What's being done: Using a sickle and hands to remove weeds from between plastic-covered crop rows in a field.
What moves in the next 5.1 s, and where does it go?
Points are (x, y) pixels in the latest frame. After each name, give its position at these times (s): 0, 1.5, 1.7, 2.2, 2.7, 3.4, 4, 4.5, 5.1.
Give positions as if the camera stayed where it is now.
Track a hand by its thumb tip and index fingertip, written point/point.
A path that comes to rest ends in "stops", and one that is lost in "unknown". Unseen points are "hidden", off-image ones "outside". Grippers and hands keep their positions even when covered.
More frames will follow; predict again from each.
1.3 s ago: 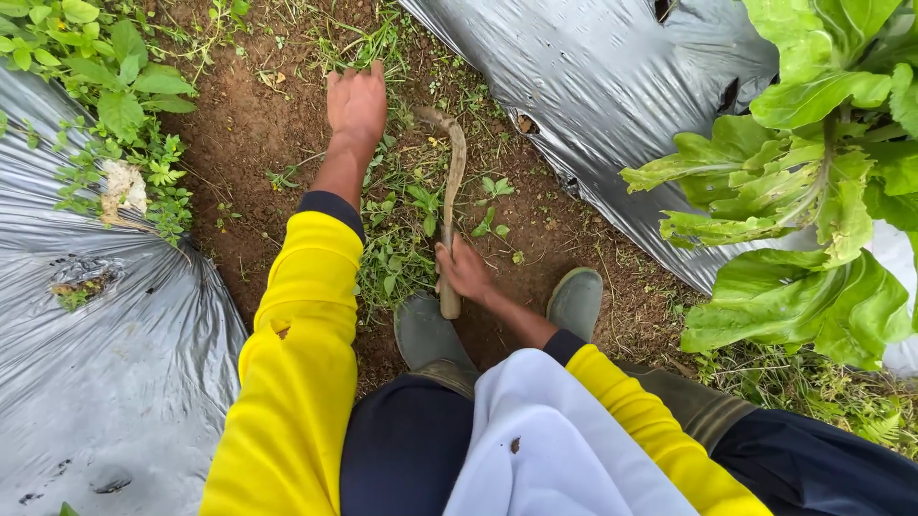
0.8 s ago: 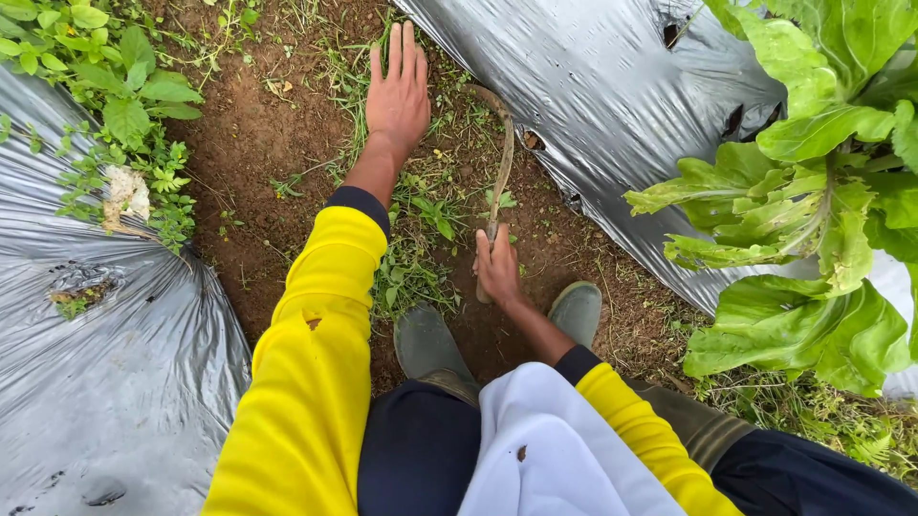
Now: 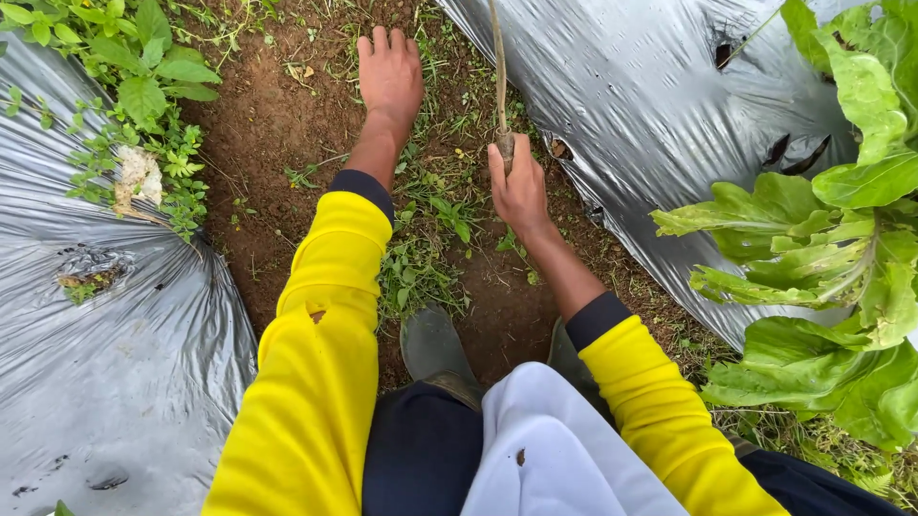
curved sickle with wooden handle: (501, 93) (529, 134) (517, 140) (494, 150) (490, 164) (505, 135) (508, 149) (485, 178) (474, 194)
left hand: (412, 73)/(402, 62) (436, 80)/(444, 55) (435, 89)/(427, 69) (420, 88)/(405, 73) (411, 95)/(400, 83) (387, 125)/(377, 115) (452, 119)/(436, 69) (401, 116)/(416, 96) (376, 128)/(392, 100)
right hand: (493, 152)/(496, 156) (510, 192)/(510, 197) (507, 195)/(508, 199) (498, 200)/(502, 201) (483, 211)/(485, 214) (489, 189)/(488, 197) (490, 207)/(492, 213) (470, 226)/(471, 231) (462, 246)/(461, 248)

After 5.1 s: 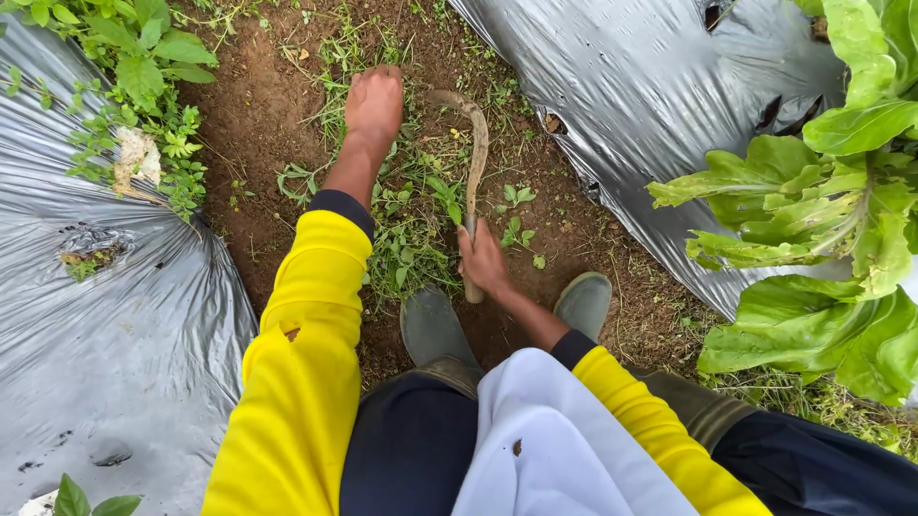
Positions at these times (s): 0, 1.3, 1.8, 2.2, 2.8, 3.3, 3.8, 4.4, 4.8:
curved sickle with wooden handle: (475, 178) (520, 107) (500, 130) (472, 169) (465, 178) (471, 179) (453, 199) (460, 111) (478, 64)
left hand: (377, 113)/(392, 86) (398, 128)/(384, 129) (410, 124)/(413, 85) (391, 126)/(395, 115) (369, 124)/(380, 105) (358, 124)/(367, 99) (372, 110)/(343, 71) (378, 122)/(349, 86) (379, 124)/(351, 87)
right hand: (464, 230)/(463, 233) (481, 166)/(481, 168) (476, 189)/(476, 194) (462, 223)/(465, 227) (459, 230)/(458, 232) (461, 229)/(462, 237) (456, 241)/(460, 245) (458, 168)/(461, 174) (463, 133)/(465, 137)

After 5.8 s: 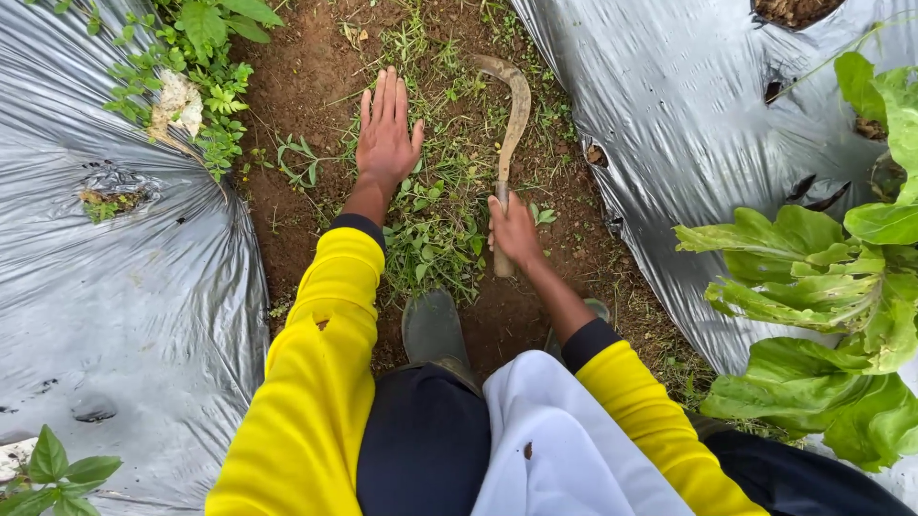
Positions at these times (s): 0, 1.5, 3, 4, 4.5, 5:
curved sickle with wooden handle: (509, 146) (495, 42) (485, 125) (477, 137) (477, 142) (480, 150)
left hand: (420, 117)/(398, 75) (399, 121)/(370, 79) (393, 123)/(367, 81) (425, 86)/(440, 34) (396, 69)/(432, 42) (401, 79)/(430, 49)
right hand: (492, 200)/(490, 206) (484, 107)/(492, 102) (482, 188)/(485, 187) (467, 196)/(472, 197) (466, 197)/(471, 201) (467, 211)/(472, 212)

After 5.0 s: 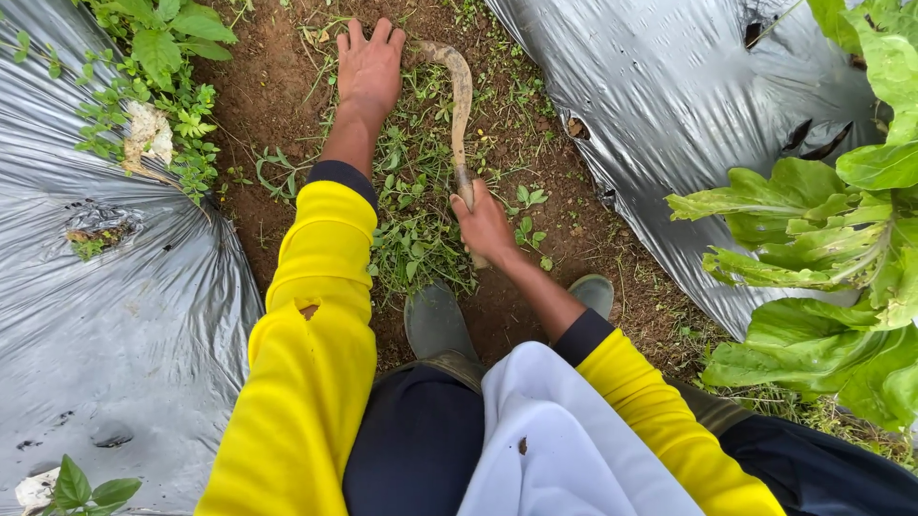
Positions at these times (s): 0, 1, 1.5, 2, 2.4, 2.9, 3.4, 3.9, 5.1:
curved sickle with wooden handle: (459, 136) (467, 144) (511, 72) (485, 99) (443, 145) (500, 63) (487, 143) (509, 152) (492, 123)
bunch of green weeds: (417, 204) (417, 204) (417, 204) (417, 204) (408, 212) (403, 214) (402, 228) (368, 236) (368, 236)
left hand: (372, 74)/(398, 39) (389, 83)/(405, 68) (403, 99)/(399, 76) (397, 113)/(392, 101) (398, 132)/(394, 129) (414, 153)/(409, 149) (425, 173)/(426, 145) (394, 172)/(376, 134) (272, 120)/(283, 100)
right hand: (454, 200)/(460, 200) (467, 204)/(472, 200) (484, 135)/(490, 128) (478, 171)/(483, 170) (460, 193)/(464, 190) (483, 136)/(488, 131) (495, 210)/(500, 190) (508, 197)/(510, 204) (495, 167)/(506, 181)

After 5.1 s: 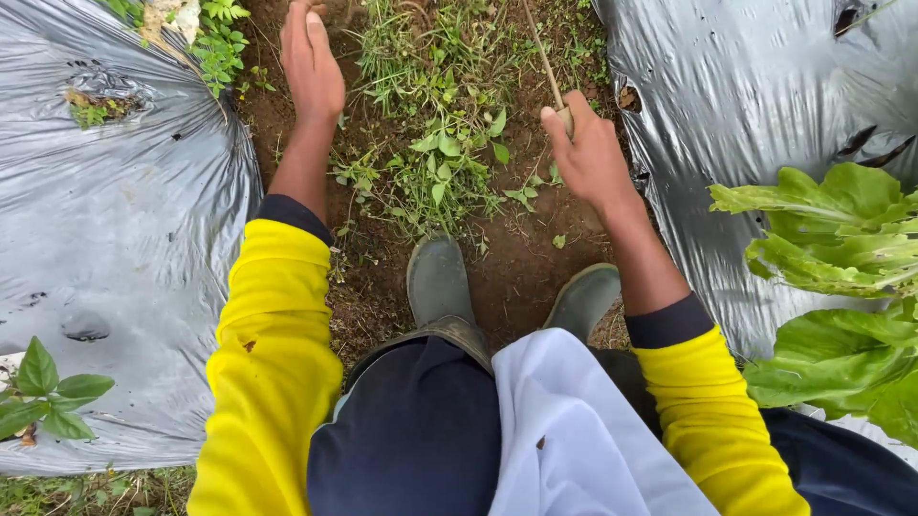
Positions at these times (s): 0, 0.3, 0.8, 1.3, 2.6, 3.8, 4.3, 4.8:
curved sickle with wooden handle: (548, 72) (364, 211) (432, 152) (552, 165) (506, 163) (459, 165) (444, 170) (840, 434)
bunch of green weeds: (438, 122) (438, 122) (448, 100) (464, 80) (486, 59) (431, 95) (377, 89) (582, 117)
left hand: (309, 24)/(323, 7) outside (279, 4)/outside (407, 4)/outside (432, 21)/outside (416, 47)/(384, 0) (348, 60)/(291, 33) outside
right hand: (540, 121)/(548, 138) (432, 221)/(441, 234) (471, 183)/(485, 200) (558, 177)/(582, 189) (488, 208)/(491, 214) (444, 174)/(464, 130) (448, 191)/(439, 146) outside/(823, 298)

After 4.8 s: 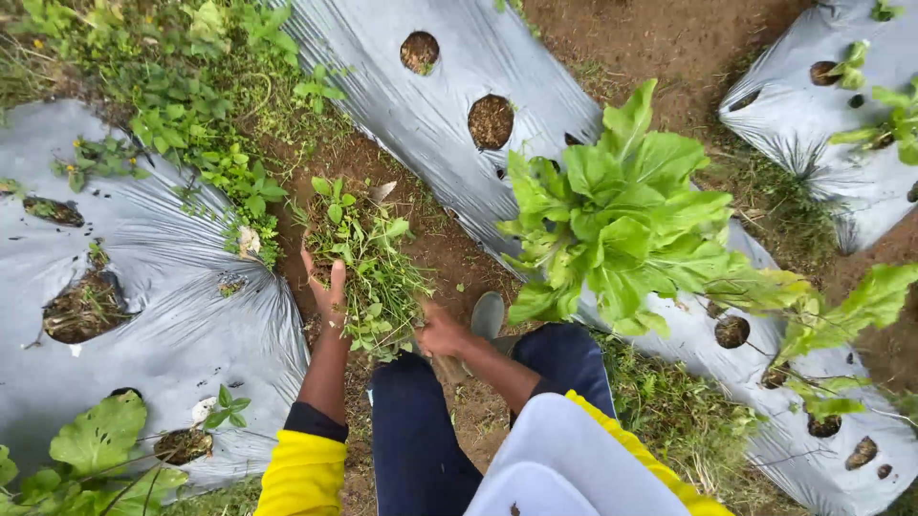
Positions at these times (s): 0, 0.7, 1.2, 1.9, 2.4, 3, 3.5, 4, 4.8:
curved sickle with wooden handle: (422, 318) (645, 445) outside outside outside outside outside outside outside
bunch of green weeds: (369, 269) (608, 268) (683, 410) (642, 366) stops
left hand: (341, 262)/(300, 252) (668, 271)/(573, 198) (720, 377)/(712, 308) outside outside outside outside outside outside
right hand: (421, 331)/(416, 293) (660, 433)/(620, 389) outside outside outside outside outside outside outside

